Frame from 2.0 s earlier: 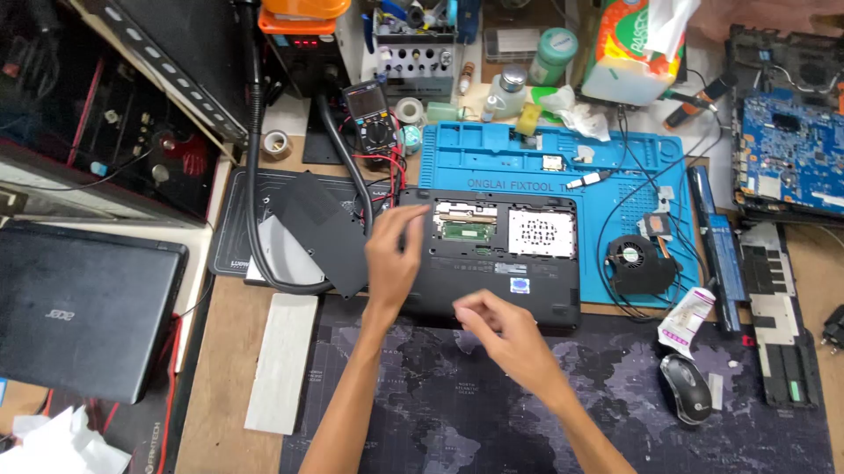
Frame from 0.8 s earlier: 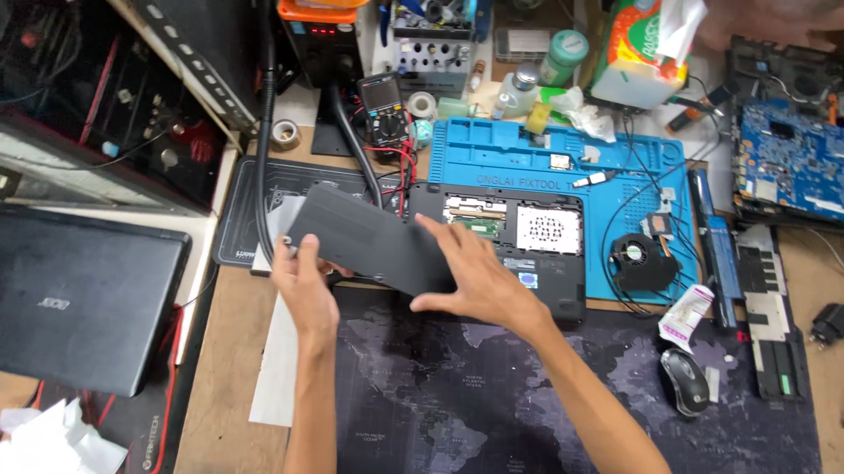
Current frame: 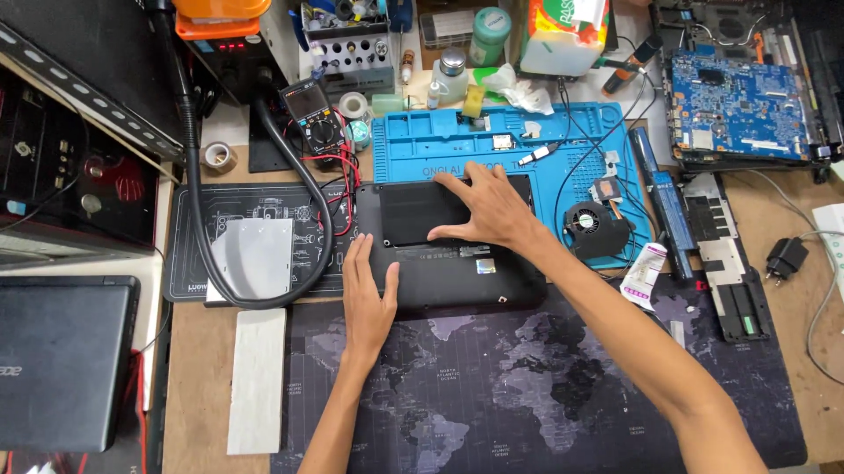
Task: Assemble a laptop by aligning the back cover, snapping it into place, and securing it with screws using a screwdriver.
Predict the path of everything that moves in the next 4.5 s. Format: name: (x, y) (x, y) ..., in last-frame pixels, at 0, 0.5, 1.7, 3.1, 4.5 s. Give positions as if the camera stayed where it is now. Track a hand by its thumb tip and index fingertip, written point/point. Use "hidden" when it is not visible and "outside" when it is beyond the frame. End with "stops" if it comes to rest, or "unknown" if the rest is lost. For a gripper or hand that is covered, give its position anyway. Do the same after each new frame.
left hand: (392, 264)/(371, 235) (424, 280)/(405, 248) (435, 271)/(418, 243) (400, 244)/(401, 218) (438, 215)/(433, 189)
right hand: (430, 238)/(437, 181) (441, 237)/(449, 182) (484, 239)/(532, 205) (403, 235)/(402, 200) (452, 211)/(475, 187)

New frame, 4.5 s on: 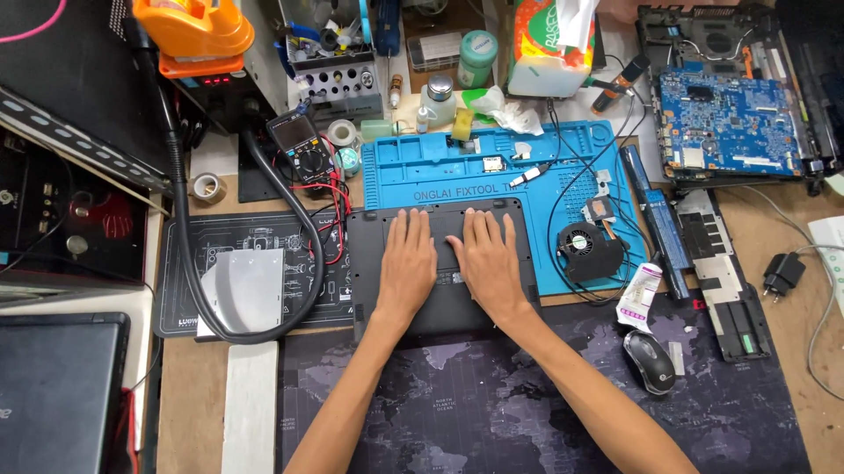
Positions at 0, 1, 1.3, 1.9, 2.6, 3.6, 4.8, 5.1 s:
thin dark-handled screwdriver: hidden hidden hidden hidden hidden (297, 99) (489, 231) (490, 229)
left hand: (431, 242)/(425, 216) (448, 258)/(454, 224) (466, 282)/(479, 251) (455, 261)/(451, 225) (378, 254)/(378, 225) (368, 254)/(371, 228) (383, 171)/(384, 168) (383, 150)/(386, 141)
right hand: (445, 238)/(468, 214) (468, 247)/(503, 214) (468, 277)/(498, 244) (471, 265)/(485, 226) (441, 239)/(443, 213) (310, 130)/(289, 104) (489, 211)/(485, 198) (491, 210)/(485, 199)

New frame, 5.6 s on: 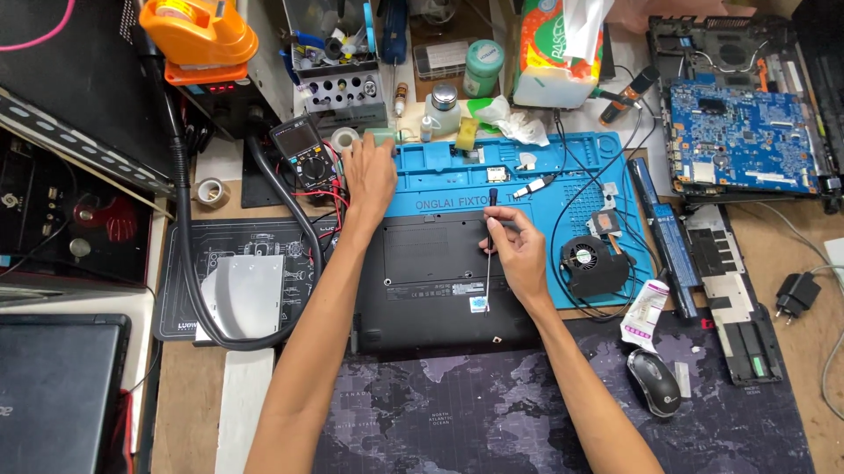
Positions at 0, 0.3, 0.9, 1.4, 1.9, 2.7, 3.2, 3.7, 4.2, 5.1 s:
thin dark-handled screwdriver: (491, 240) (491, 240) (502, 235) (497, 250) (495, 249) (496, 251) (500, 264) (495, 267) stops
tiny screw: hidden hidden hidden (415, 278) (426, 273) (430, 275) (466, 282) stops
left hand: (386, 159)/(389, 156) (381, 165)/(383, 159) (394, 216)/(396, 213) (414, 280)/(416, 273) (421, 275)/(424, 276) (425, 278)/(429, 284) (433, 282)/(429, 270) (437, 284)/(434, 273) (439, 285)/(437, 277) (441, 285)/(438, 281)
right hand: (492, 222)/(485, 210) (494, 222)/(488, 208) (511, 223)/(539, 192) (523, 238)/(562, 219) (523, 238)/(561, 227) (520, 240)/(557, 225) (517, 259)/(542, 243) (489, 270)/(515, 259) (485, 265)/(505, 256) (492, 261)/(515, 255)

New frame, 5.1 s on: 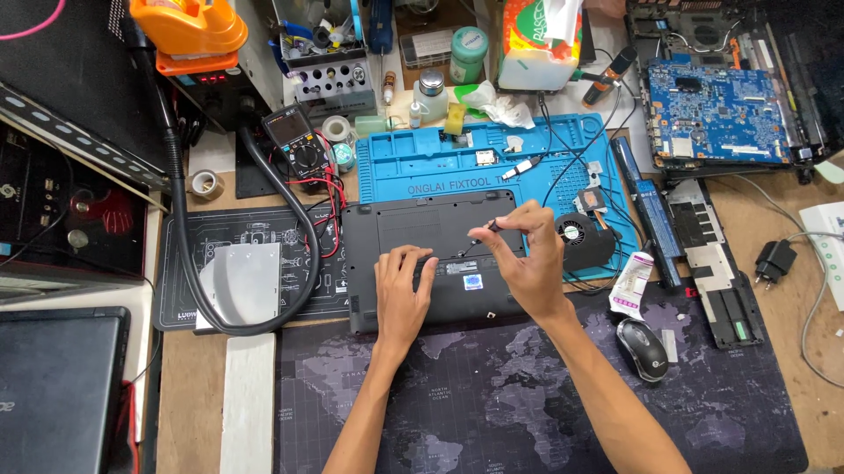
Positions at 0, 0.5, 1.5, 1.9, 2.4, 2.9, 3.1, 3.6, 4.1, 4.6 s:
thin dark-handled screwdriver: (480, 237) (475, 238) (493, 234) (493, 231) (493, 229) (498, 231) (501, 233) (508, 230) (462, 223) (460, 224)
left hand: (435, 260)/(432, 257) (437, 260)/(432, 258) (390, 186)/(397, 183) (380, 144)/(384, 140) (373, 144)/(379, 137) (373, 144)/(378, 141) (374, 144)/(374, 139) (389, 206)/(392, 205) (396, 252)/(397, 247) (388, 247)/(395, 252)
right hand: (483, 231)/(504, 223) (475, 237)/(490, 219) (486, 202)/(484, 176) (485, 201)/(485, 175) (486, 200)/(486, 175) (490, 198)/(489, 174) (493, 200)/(490, 175) (502, 196)/(499, 181) (494, 209)/(502, 203) (492, 210)/(499, 203)

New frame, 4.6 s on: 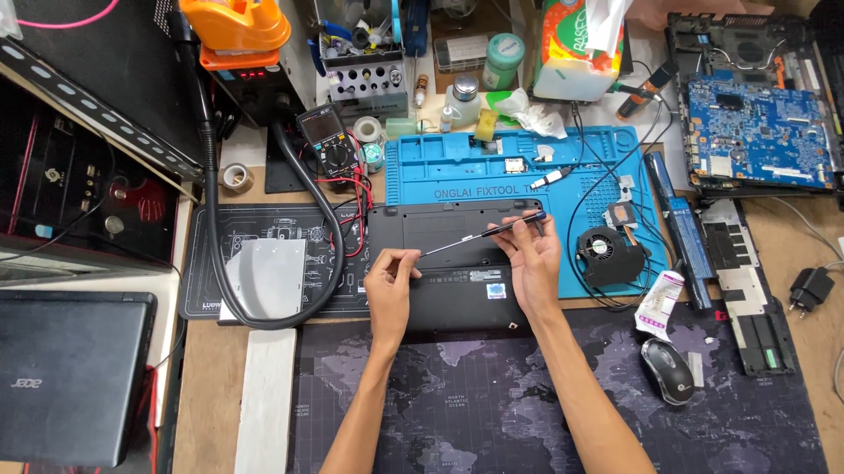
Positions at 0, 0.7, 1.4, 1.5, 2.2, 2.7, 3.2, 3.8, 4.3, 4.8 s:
thin dark-handled screwdriver: (487, 233) (486, 234) (426, 193) (416, 193) (398, 192) (397, 192) (396, 188) (393, 189) (389, 190) (509, 232)
tiny screw: (422, 254) (421, 252) (410, 216) stops
left hand: (413, 252)/(420, 257) (416, 252)/(421, 263) (365, 256)/(379, 239) (366, 257)/(380, 239) (364, 257)/(380, 239) (366, 257)/(382, 239) (367, 256)/(382, 238) (367, 255)/(382, 239) (367, 256)/(382, 239) (374, 253)/(397, 243)
right hand: (520, 221)/(527, 214) (517, 222)/(528, 216) (433, 187)/(447, 165) (422, 187)/(430, 168) (389, 186)/(401, 167) (386, 180)/(401, 161) (390, 173)/(392, 156) (387, 177)/(389, 162) (384, 191)/(381, 165) (508, 193)/(516, 162)

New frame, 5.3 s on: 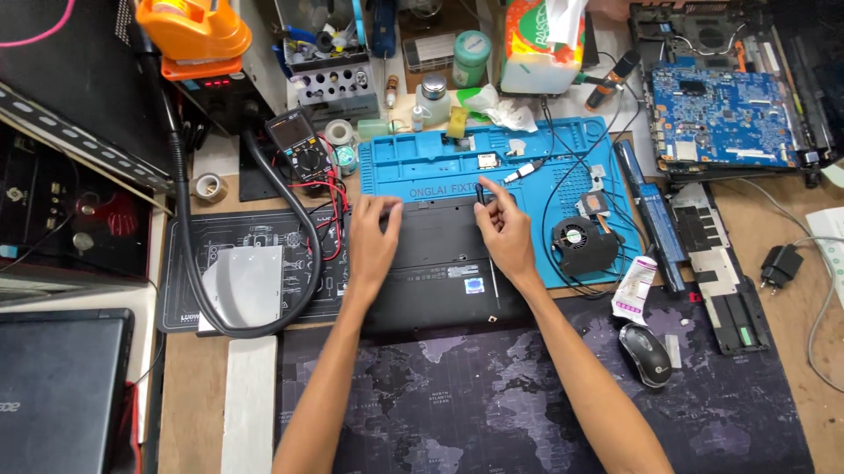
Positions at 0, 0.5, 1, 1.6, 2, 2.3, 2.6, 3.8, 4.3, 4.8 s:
thin dark-handled screwdriver: (487, 240) (487, 232) (489, 232) (490, 230) (496, 220) (484, 233) (482, 235) (486, 234) (484, 234) (531, 226)
tiny screw: hidden hidden hidden hidden hidden (417, 251) (416, 250) (421, 254) (419, 255) (464, 237)
left hand: (398, 205)/(402, 204) (386, 154)/(387, 148) (386, 152)/(386, 144) (380, 151)/(378, 149) (401, 184)/(401, 184) (416, 256)/(418, 245) (412, 257)/(417, 250) (415, 252)/(420, 261) (414, 253)/(419, 260) (393, 252)/(408, 246)
right hand: (479, 208)/(480, 181) (483, 204)/(484, 177) (485, 203)/(485, 176) (487, 200)/(488, 174) (505, 194)/(516, 171) (519, 218)/(545, 211) (518, 222)/(546, 217) (516, 223)/(545, 215) (510, 224)/(543, 215) (562, 220)/(597, 217)

